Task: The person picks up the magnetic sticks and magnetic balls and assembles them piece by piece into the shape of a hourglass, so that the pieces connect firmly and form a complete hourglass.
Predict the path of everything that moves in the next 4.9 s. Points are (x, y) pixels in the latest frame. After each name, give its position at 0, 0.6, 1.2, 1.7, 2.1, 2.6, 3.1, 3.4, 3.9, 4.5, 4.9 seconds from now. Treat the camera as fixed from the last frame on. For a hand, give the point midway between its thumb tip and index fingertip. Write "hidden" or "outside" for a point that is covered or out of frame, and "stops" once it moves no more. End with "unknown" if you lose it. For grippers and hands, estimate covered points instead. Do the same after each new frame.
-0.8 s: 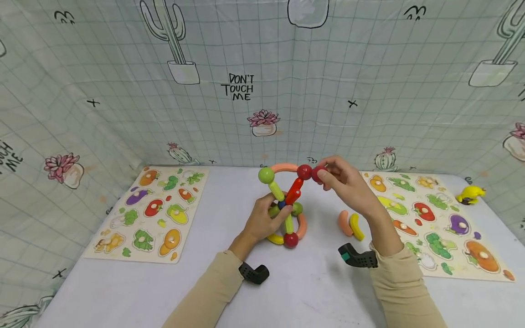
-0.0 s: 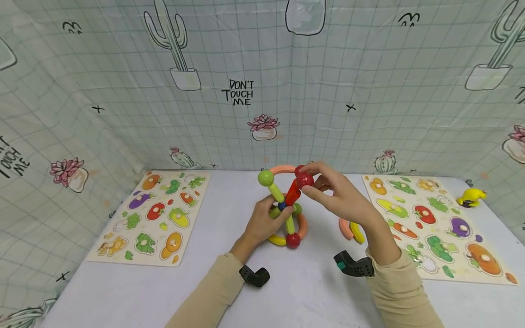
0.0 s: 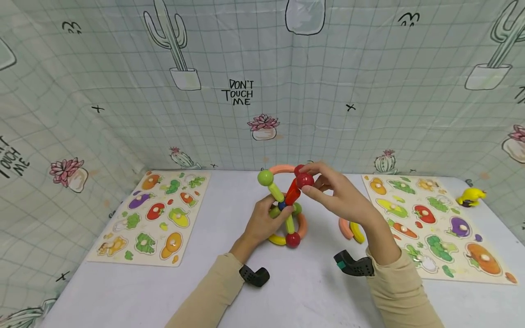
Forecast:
pink curved magnetic stick: (345, 228) (345, 228) (345, 228) (345, 228) (345, 228) (341, 227) (339, 227) (338, 227) (336, 227) (333, 213) (328, 197)
right hand: (304, 182) (300, 187) (303, 183) (324, 201) (338, 219) (338, 225) (340, 226) (341, 227) (337, 227) (331, 213) (323, 194)

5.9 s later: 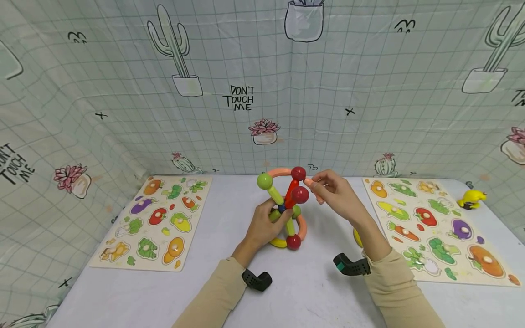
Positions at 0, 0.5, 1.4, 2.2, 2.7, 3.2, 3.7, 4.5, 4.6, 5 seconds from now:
red magnetic ball: (300, 195) (301, 195) (300, 194) (303, 194) (306, 191) (306, 192) (310, 188) (307, 186) (307, 186) (311, 185)
pink curved magnetic stick: (315, 188) (316, 185) (312, 183) (310, 181) (306, 176) (304, 177) (302, 174) stops
left hand: (292, 207) (292, 207) (292, 207) (292, 206) (290, 206) (290, 199) (289, 197) (285, 198) (284, 198) (287, 202)
right hand: (313, 183) (315, 178) (313, 176) (309, 176) (307, 183) (307, 186) (310, 184) (331, 203) (335, 208) (349, 225)

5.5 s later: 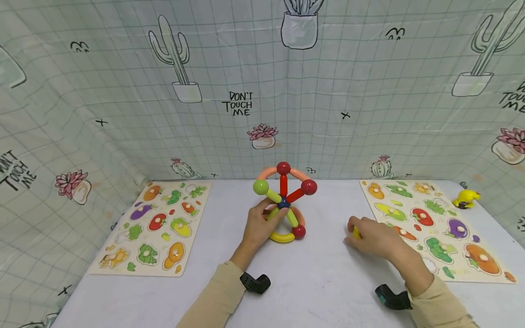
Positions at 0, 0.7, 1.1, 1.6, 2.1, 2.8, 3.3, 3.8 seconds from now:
magnetic stick-and-ball hourglass structure: (284, 203) (284, 203) (284, 204) (284, 204) (283, 203) (292, 201) (298, 199) (301, 199)
red magnetic ball: (309, 187) (309, 187) (309, 186) (309, 187) (309, 186) (318, 184) (328, 179) (331, 178)
pink curved magnetic stick: (300, 174) (300, 174) (299, 174) (299, 174) (299, 174) (307, 172) (314, 169) (318, 168)
yellow curved magnetic stick: (357, 234) (346, 233) (336, 230) (328, 225) (319, 219) (299, 204) (298, 193) (299, 190)
left hand: (286, 205) (287, 204) (286, 204) (287, 203) (287, 203) (294, 201) (302, 198) (305, 197)
right hand: (347, 235) (338, 235) (334, 231) (326, 225) (318, 222) (301, 209) (300, 197) (303, 193)

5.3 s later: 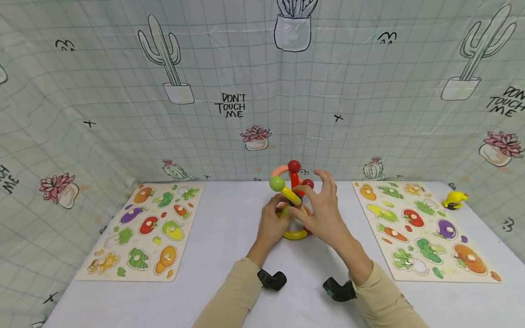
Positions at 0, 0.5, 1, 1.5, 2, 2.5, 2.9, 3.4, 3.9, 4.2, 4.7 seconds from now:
red magnetic ball: (308, 185) (309, 185) (316, 178) (323, 177) (324, 179) (324, 179) (327, 182) (323, 183) stops
yellow curved magnetic stick: (291, 196) (290, 196) (283, 202) (285, 203) (287, 203) (290, 200) (291, 198) (292, 197) (296, 194) (299, 194) (305, 195)
left hand: (297, 201) (297, 201) (298, 200) (298, 198) (299, 194) (301, 193) (303, 194) (301, 193) (299, 189) stops
right hand: (296, 198) (305, 190) (295, 199) (293, 205) (296, 207) (298, 203) (299, 202) (302, 200) (307, 195) (309, 194) (317, 193)

